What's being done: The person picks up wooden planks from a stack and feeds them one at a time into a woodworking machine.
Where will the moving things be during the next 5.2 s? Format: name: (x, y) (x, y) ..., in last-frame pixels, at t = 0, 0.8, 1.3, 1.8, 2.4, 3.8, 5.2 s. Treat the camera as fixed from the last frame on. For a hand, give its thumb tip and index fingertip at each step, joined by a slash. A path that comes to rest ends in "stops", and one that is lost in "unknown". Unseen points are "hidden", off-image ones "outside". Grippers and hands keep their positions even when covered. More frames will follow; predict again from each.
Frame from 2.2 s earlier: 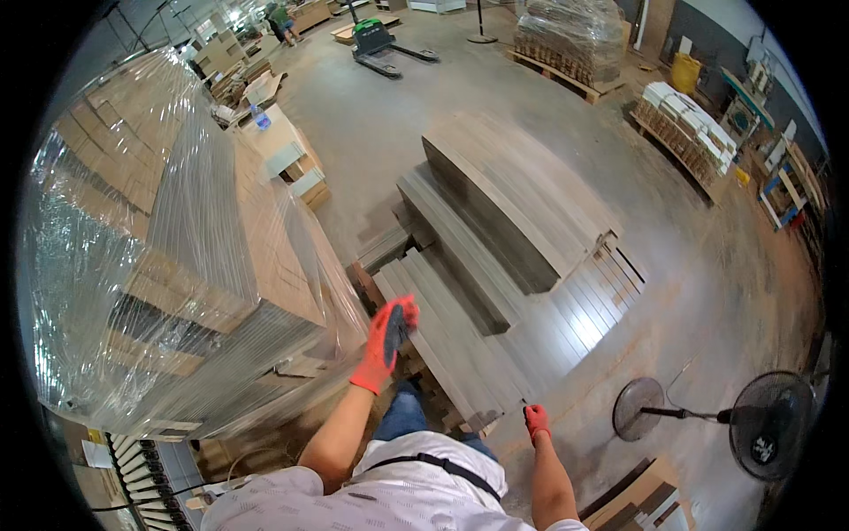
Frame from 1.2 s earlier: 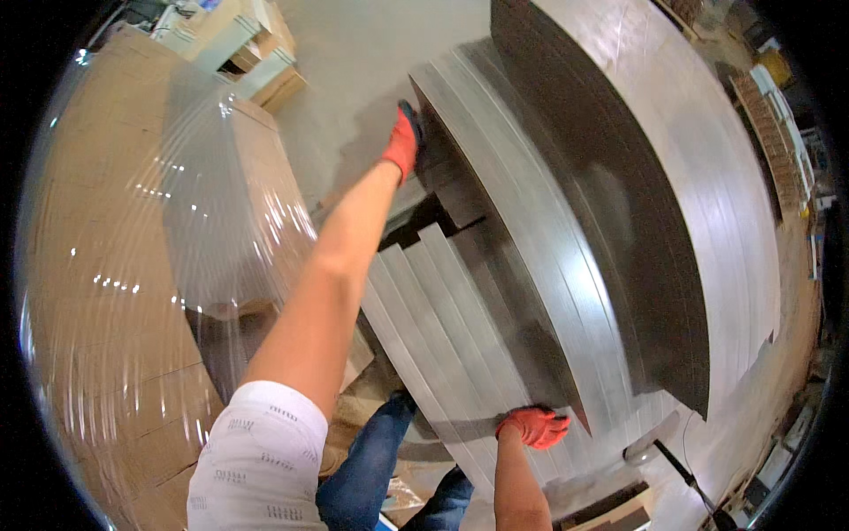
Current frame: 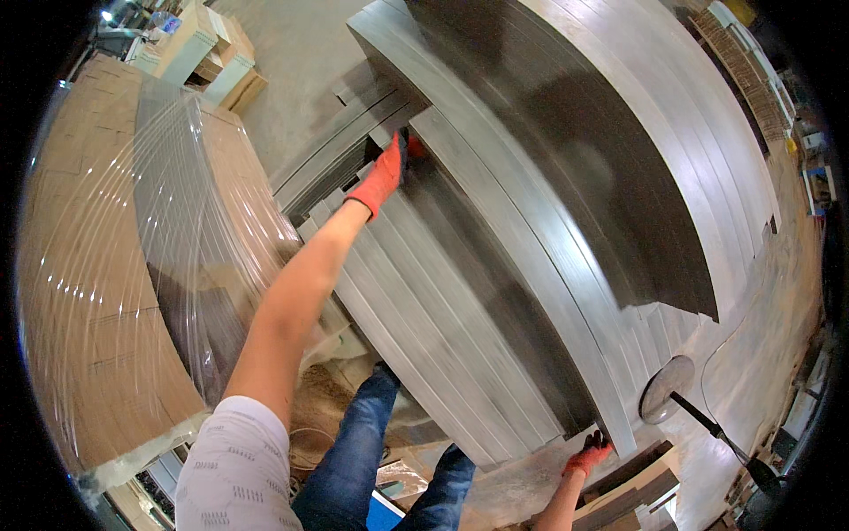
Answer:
bundle of grey wooden planks: (524, 265) (580, 363) (606, 431) (534, 489) outside outside outside
left hand: (400, 155)/(401, 134) (478, 273)/(488, 257) (506, 297)/(509, 279) (478, 400)/(480, 371) outside outside outside
right hand: (602, 437)/(610, 429) (638, 477)/(629, 442) (611, 501)/(607, 475) (606, 490)/(605, 455) outside outside outside

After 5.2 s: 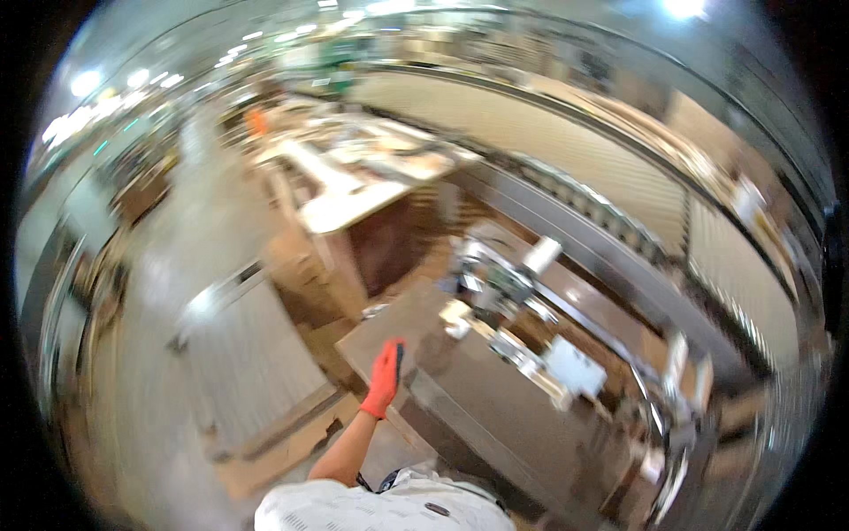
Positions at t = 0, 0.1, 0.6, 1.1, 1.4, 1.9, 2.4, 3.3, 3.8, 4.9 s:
bundle of grey wooden planks: (497, 458) (484, 462) (512, 474) (504, 483) (499, 479) (496, 472) (494, 476) (512, 468) (503, 484) (501, 475)
grey wooden plank: hidden hidden (540, 472) (556, 393) (554, 391) (556, 387) (556, 390) (560, 384) (557, 391) (558, 383)
left hand: (401, 351)/(404, 340) (441, 372)/(437, 348) (510, 470)/(526, 447) (533, 389)/(545, 373) (530, 380)/(538, 366) (548, 387)/(552, 375) (550, 393)/(555, 379) (557, 392)/(550, 370) (561, 405)/(551, 383) (561, 395)/(552, 374)
right hand: (612, 487)/(609, 488) (600, 516)/(595, 518) outside outside outside outside outside outside/(565, 530) outside outside

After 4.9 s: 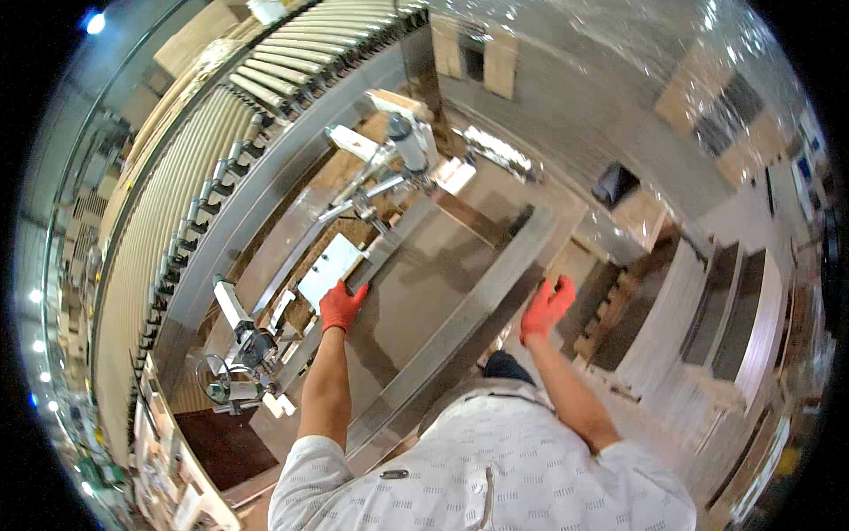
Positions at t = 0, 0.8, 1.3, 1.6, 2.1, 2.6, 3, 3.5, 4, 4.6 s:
grey wooden plank: (356, 285) (371, 290) (368, 286) (366, 286) (390, 308) (402, 354) (405, 352) stops
grey wooden plank: hidden hidden hidden hidden hidden hidden (392, 355) (353, 302) stops
left hand: (366, 286)/(344, 293) (381, 286)/(359, 291) (378, 289)/(354, 282) (371, 293)/(353, 289) (393, 320)/(378, 304) (396, 372)/(384, 355) (403, 370)/(377, 345) (352, 329)/(336, 314) (358, 311)/(341, 301) (375, 294)/(354, 297)
right hand: (545, 282)/(558, 277) (449, 380)/(425, 359) (444, 379)/(420, 356) (447, 380)/(425, 354) (443, 383)/(424, 360) (442, 384)/(421, 363) (403, 363)/(381, 341) (430, 348)/(426, 333) (431, 345)/(432, 333) (444, 334)/(442, 324)

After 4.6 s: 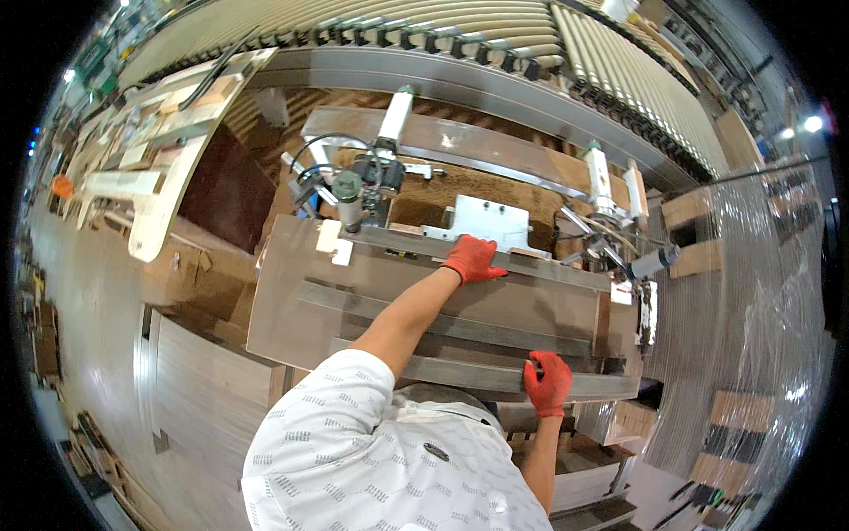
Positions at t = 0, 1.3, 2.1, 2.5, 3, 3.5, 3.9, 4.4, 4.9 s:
grey wooden plank: (480, 258) (477, 256) (483, 256) (493, 256) (495, 253) (490, 298) (465, 322) (458, 322) (480, 326)
left hand: (504, 275)/(485, 254) (508, 273)/(486, 252) (506, 273)/(483, 252) (500, 270)/(487, 250) (491, 265)/(490, 243) (479, 317)/(484, 289) (445, 330)/(462, 307) (439, 335)/(449, 313) (489, 387)/(503, 352)
right hand: (528, 364)/(534, 357) (519, 368)/(529, 355) (516, 368)/(526, 356) (514, 364)/(523, 355) (512, 362)/(520, 356) (510, 363)/(520, 359) (507, 363)/(516, 356) (504, 368)/(514, 356) (504, 384)/(514, 361)

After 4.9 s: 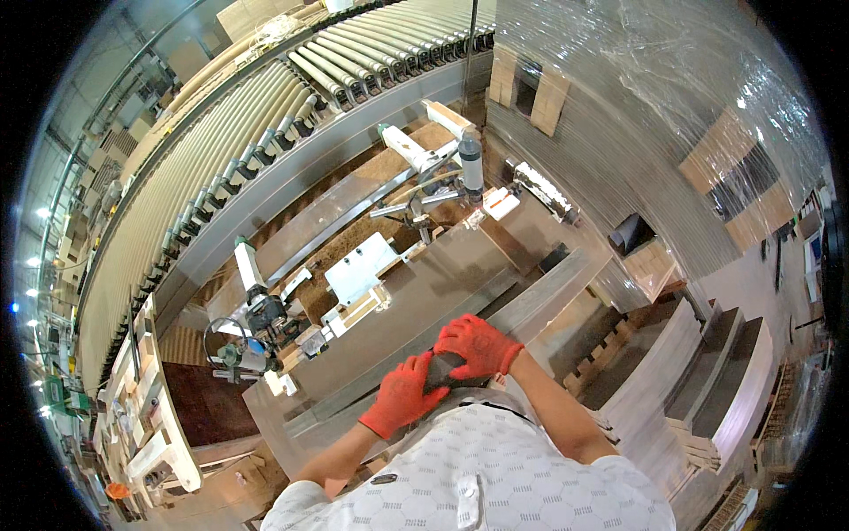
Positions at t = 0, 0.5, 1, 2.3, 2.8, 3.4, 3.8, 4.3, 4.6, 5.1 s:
grey wooden plank: (440, 368) (377, 301) (378, 294) (384, 292) (381, 285) (378, 279) (378, 279) (379, 286) (377, 286) (380, 293)
left hand: (443, 388)/(428, 354) (374, 320)/(360, 301) (373, 308)/(362, 293) (394, 293)/(373, 296) (390, 290)/(368, 292) (384, 287)/(363, 290) (385, 289)/(364, 292) (387, 296)/(369, 286) (382, 299)/(368, 285) (379, 308)/(368, 292)
right hand: (454, 374)/(442, 353) (444, 344)/(444, 331) (446, 350)/(450, 341) (469, 379)/(458, 352) (462, 371)/(451, 346) (455, 366)/(446, 342) (456, 369)/(447, 345) (458, 376)/(454, 352) stops

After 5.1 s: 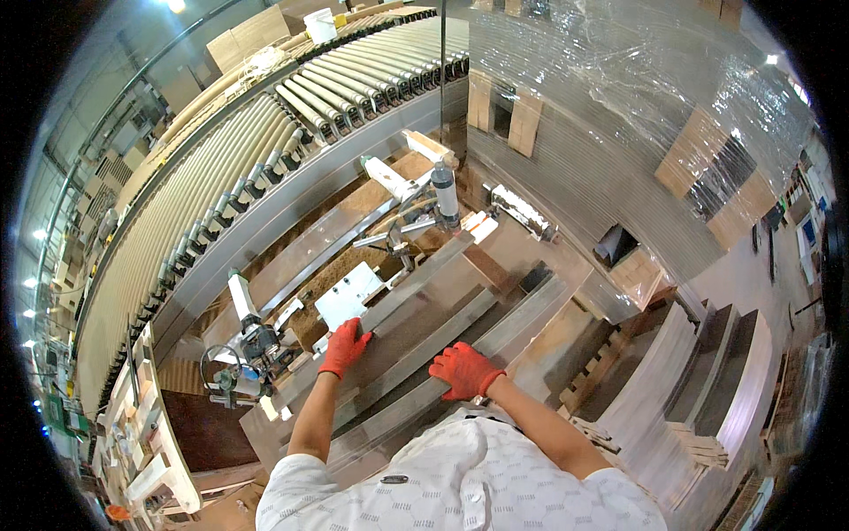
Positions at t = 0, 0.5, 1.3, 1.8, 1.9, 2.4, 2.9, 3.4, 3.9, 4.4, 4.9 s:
grey wooden plank: (370, 320) (391, 377) (399, 376) stops
grey wooden plank: hidden hidden (376, 336) (368, 321) (370, 320) (372, 317) (370, 320) (369, 320) (367, 317) (367, 312) (367, 310)
left hand: (369, 334)/(357, 319) (382, 399)/(370, 377) (377, 355)/(361, 336) (365, 339)/(353, 323) (364, 341)/(354, 325) (372, 328)/(359, 317) (382, 323)/(362, 324) (383, 323)/(363, 325) (380, 320)/(360, 322) (376, 319)/(356, 321) (373, 318)/(353, 319)
right hand: (446, 396)/(437, 372) (448, 399)/(438, 375) (425, 370)/(422, 348) (435, 378)/(440, 363) (435, 379)/(440, 365) (435, 380)/(442, 365) (461, 395)/(449, 368) (465, 395)/(453, 371) (465, 390)/(449, 367) (452, 385)/(439, 361) (449, 385)/(439, 361)

